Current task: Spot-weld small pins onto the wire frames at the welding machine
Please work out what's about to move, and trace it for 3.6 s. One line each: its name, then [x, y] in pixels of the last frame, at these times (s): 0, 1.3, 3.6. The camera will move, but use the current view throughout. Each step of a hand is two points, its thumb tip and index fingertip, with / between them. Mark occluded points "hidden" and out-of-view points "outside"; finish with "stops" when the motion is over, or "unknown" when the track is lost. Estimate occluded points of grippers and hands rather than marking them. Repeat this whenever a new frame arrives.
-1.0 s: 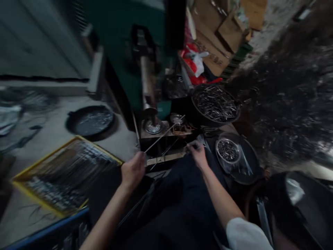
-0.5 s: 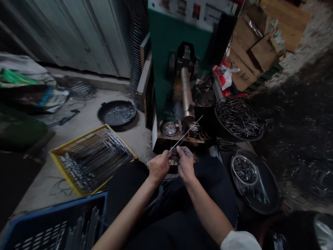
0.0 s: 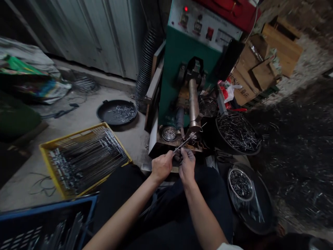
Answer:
left hand: [172, 154]/[171, 157] [173, 149]/[174, 150] [83, 188]/[80, 193]
right hand: [182, 148]/[183, 151] [184, 143]/[185, 146] [160, 203]/[161, 205]

